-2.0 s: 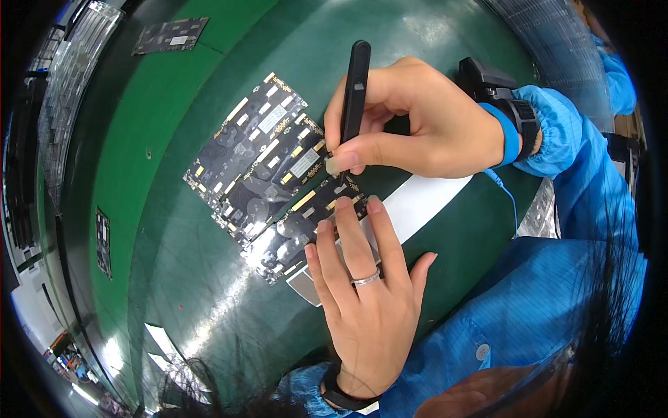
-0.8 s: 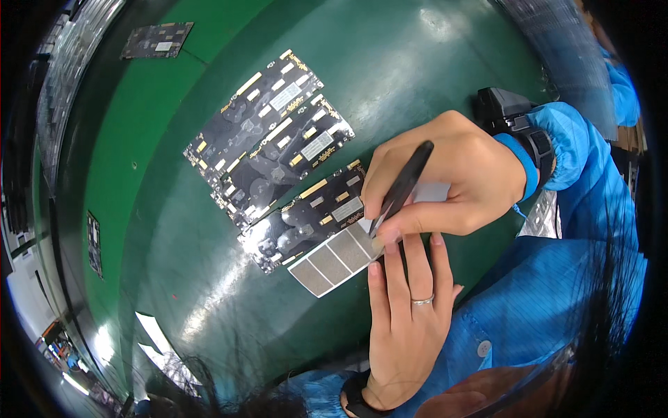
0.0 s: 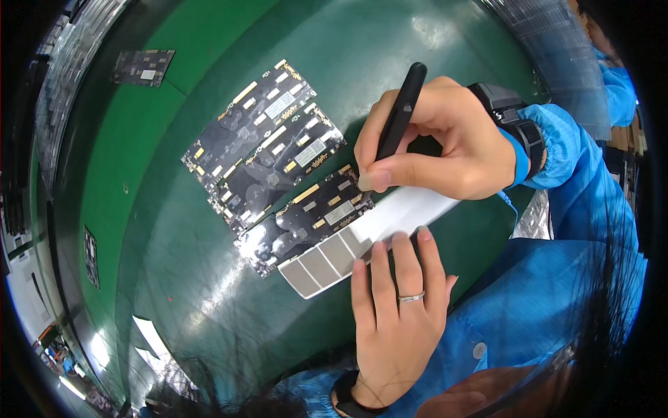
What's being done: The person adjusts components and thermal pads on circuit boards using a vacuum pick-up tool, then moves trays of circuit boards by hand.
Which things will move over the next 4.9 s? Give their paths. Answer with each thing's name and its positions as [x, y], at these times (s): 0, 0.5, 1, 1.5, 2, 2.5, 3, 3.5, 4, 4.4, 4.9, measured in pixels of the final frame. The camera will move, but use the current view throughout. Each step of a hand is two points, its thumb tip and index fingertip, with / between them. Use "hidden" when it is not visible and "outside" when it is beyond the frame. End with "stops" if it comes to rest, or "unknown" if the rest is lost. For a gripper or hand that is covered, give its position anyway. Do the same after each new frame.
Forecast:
black tweezers: [397, 120] [393, 113] [391, 111] [439, 81] [398, 82] [393, 211] [393, 215] [390, 217] [384, 225] [397, 191] [374, 188]
black circuit board: [305, 219] [310, 216] [310, 209] [342, 213] [116, 211] [101, 222] [80, 237] stops
black circuit board: [278, 169] [278, 169] [278, 169] [278, 169] [278, 169] [278, 169] [278, 169] [278, 169] [278, 169] [317, 193] [310, 206]
black circuit board: [142, 68] [142, 68] [142, 68] [142, 68] [142, 68] [113, 102] [125, 152] [105, 120] [257, 91] [272, 111] [272, 111]
white strip of gray thermal pads: [371, 232] [380, 260] [380, 260] [380, 260] [380, 260] [380, 260] [380, 260] [380, 260] [380, 260] [380, 260] [354, 228]
left hand: [444, 280]/[422, 238] [430, 262]/[385, 218] [430, 260]/[386, 212] [387, 240]/[358, 193] [120, 221]/[112, 212] [130, 120]/[118, 90] [122, 154]/[113, 120] [110, 136]/[101, 128] [261, 104]/[241, 88] [349, 252]/[329, 206] [415, 279]/[399, 238]
right hand: [378, 184]/[372, 166] [374, 172]/[369, 156] [371, 169]/[371, 153] [418, 106]/[406, 96] [383, 114]/[373, 105] [393, 251]/[380, 236] [392, 255]/[382, 236] [393, 256]/[382, 240] [388, 268]/[376, 247] [393, 234]/[381, 217] [371, 228]/[360, 210]

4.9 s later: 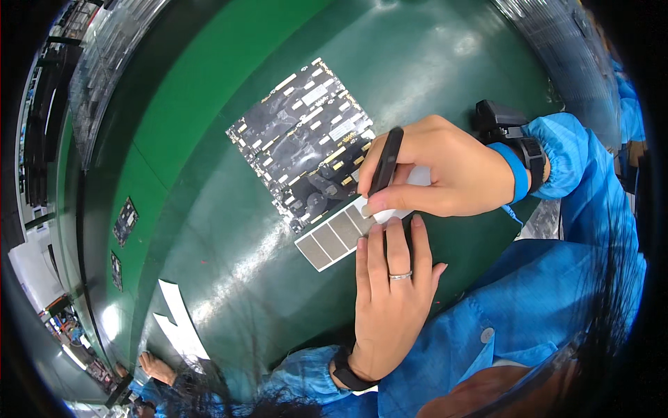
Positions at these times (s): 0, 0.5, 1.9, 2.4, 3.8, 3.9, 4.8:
black tweezers: [384, 169] [408, 166] [360, 97] [419, 89] [392, 91] [388, 89] [386, 88]
black circuit board: [326, 186] [326, 186] hidden [326, 186] [335, 178] [332, 178] [333, 171]
white strip of gray thermal pads: [371, 213] [382, 219] [414, 176] stops
left hand: [432, 268]/[415, 224] [443, 273]/[431, 228] unknown
right hand: [382, 207]/[372, 190] [396, 211]/[391, 190] [353, 141]/[349, 131] [388, 155]/[373, 136] [379, 131]/[380, 121] [375, 130]/[377, 121] [373, 127]/[380, 118]

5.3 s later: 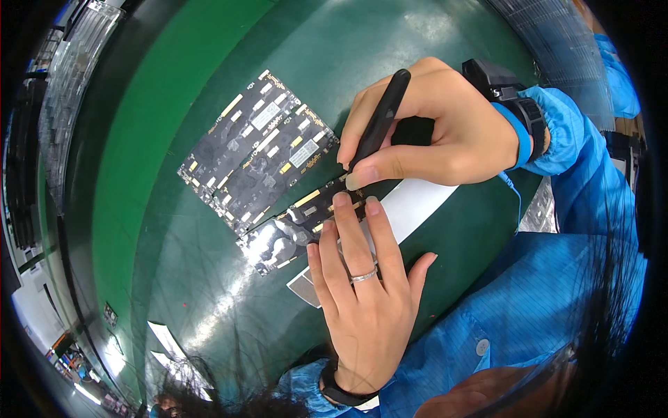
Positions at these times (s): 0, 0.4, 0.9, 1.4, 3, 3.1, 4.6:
black tweezers: [380, 123] [386, 109] [379, 93] [399, 178] [367, 113] [367, 113] [387, 47]
black circuit board: [301, 224] [303, 218] [302, 217] [298, 217] [305, 217] [306, 216] [325, 223]
white strip of gray thermal pads: [392, 216] [392, 216] [392, 216] [373, 233] [403, 219] stops
left hand: [425, 250]/[368, 202] [426, 245]/[372, 196] [428, 246]/[375, 197] [455, 281]/[436, 236] [434, 258]/[387, 215] [435, 258]/[387, 215] [330, 248]/[283, 209]
right hand: [366, 174]/[355, 159] [366, 158]/[360, 150] [365, 152]/[356, 136] [389, 230]/[374, 208] [366, 168]/[358, 153] [366, 168]/[357, 153] [373, 81]/[351, 79]

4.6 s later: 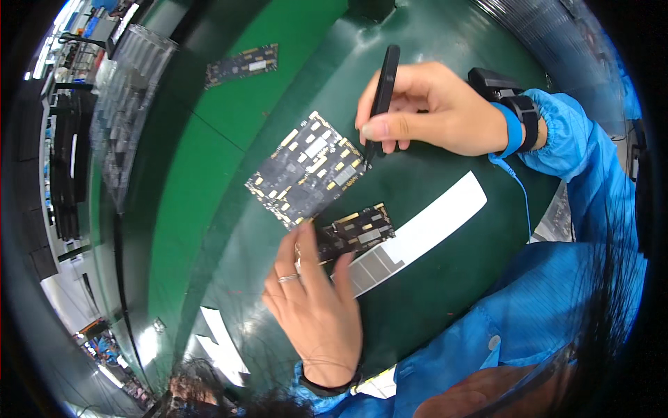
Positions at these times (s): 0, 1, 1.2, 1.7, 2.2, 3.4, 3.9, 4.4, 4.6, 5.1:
black tweezers: [381, 101] [364, 104] [361, 102] [381, 175] [385, 187] [341, 135] [338, 135] [338, 136] [379, 128] [390, 202]
black circuit board: [347, 235] [165, 165] stops
black circuit board: [320, 188] [320, 188] [320, 188] [320, 188] [320, 188] [350, 213] [350, 213] [350, 214] [347, 213] [343, 213]
black circuit board: [241, 65] [238, 79] [275, 121] [282, 148] stops
white strip of gray thermal pads: [415, 239] [415, 239] [415, 239] [402, 231] [399, 235] [422, 223] [422, 223] [422, 223] [422, 223] [402, 245]
left hand: [355, 259]/[317, 225] [229, 98]/[220, 96] [268, 138]/[255, 130] [419, 273]/[401, 237] [446, 272]/[413, 234] [440, 244]/[390, 202] [437, 244]/[390, 202] [438, 241]/[390, 200] [437, 241]/[389, 199] [468, 276]/[450, 228]
right hand: [370, 130]/[360, 128] [356, 135]/[351, 131] [350, 135]/[346, 132] [381, 214]/[370, 198] [383, 224]/[380, 209] [337, 175]/[338, 165] [339, 176]/[342, 166] [343, 178]/[342, 168] [369, 177]/[353, 172] [392, 236]/[382, 220]

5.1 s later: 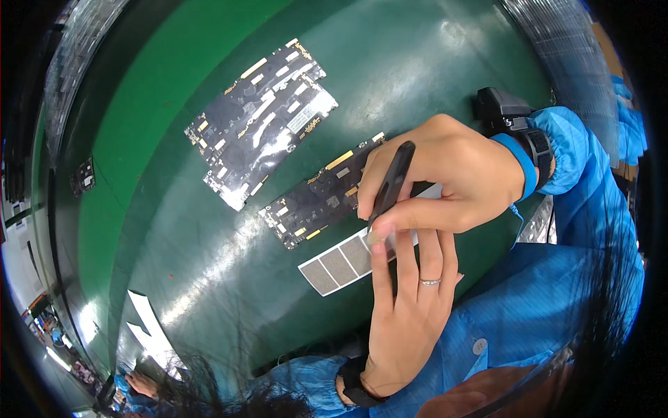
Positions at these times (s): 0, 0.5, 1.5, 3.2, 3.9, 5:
black tweezers: [389, 186] [393, 174] [381, 65] [368, 70] [419, 91] [399, 179]
black circuit board: [324, 192] [324, 192] [320, 183] [318, 187] [315, 188] [315, 180]
white strip of gray thermal pads: [376, 240] [377, 238] [413, 218] [413, 218] [413, 218] [375, 237]
left hand: [447, 280]/[440, 227] [446, 277]/[440, 224] [433, 235]/[394, 183] [434, 239]/[399, 179] [440, 230]/[395, 173] [452, 276]/[451, 224]
right hand: [387, 230]/[375, 208] [386, 224]/[377, 206] [374, 113]/[374, 108] [369, 112]/[369, 109] [410, 134]/[401, 113] [393, 226]/[385, 203]

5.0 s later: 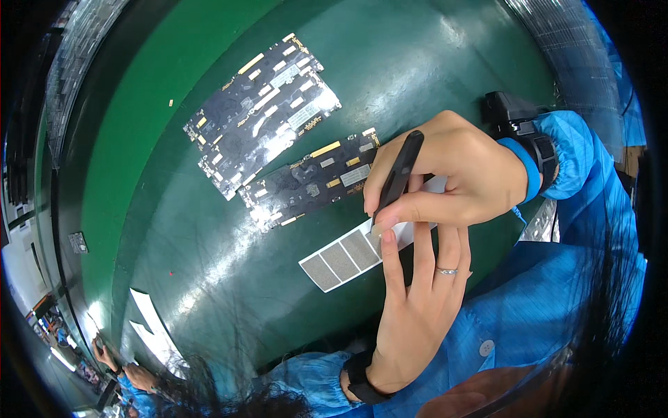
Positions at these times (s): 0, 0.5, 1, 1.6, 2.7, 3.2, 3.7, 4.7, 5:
black tweezers: [397, 178] [440, 88] [402, 81] [388, 83] [379, 29] [405, 40] [396, 147] [354, 9] [337, 1]
black circuit board: [310, 181] [310, 181] [308, 185] [307, 188] [153, 60] [144, 66] stops
black circuit board: [271, 135] [271, 135] [271, 135] [271, 135] [271, 135] [331, 168] [372, 160] stops
black circuit board: [252, 93] [252, 93] [252, 93] [252, 93] [252, 93] [252, 93] [252, 93] [317, 127] [312, 111]
white strip of gray thermal pads: [376, 236] [406, 224] [394, 209] [394, 209] [394, 209] [394, 209] [379, 198] [435, 173] [435, 173]
left hand: [454, 276]/[453, 223] [472, 267]/[464, 215] [449, 249]/[406, 189] [443, 251]/[398, 190] [156, 76]/[139, 45] [325, 188]/[304, 115] [460, 254]/[446, 195] [437, 187]/[388, 122] [431, 162]/[367, 101]
right hand: [390, 225]/[383, 202] [415, 131]/[406, 121] [390, 120]/[384, 119] [379, 126]/[373, 121] [371, 49]/[351, 54] [390, 65]/[368, 70] [390, 190]/[377, 170] [332, 36]/[329, 48] [319, 28]/[321, 41]

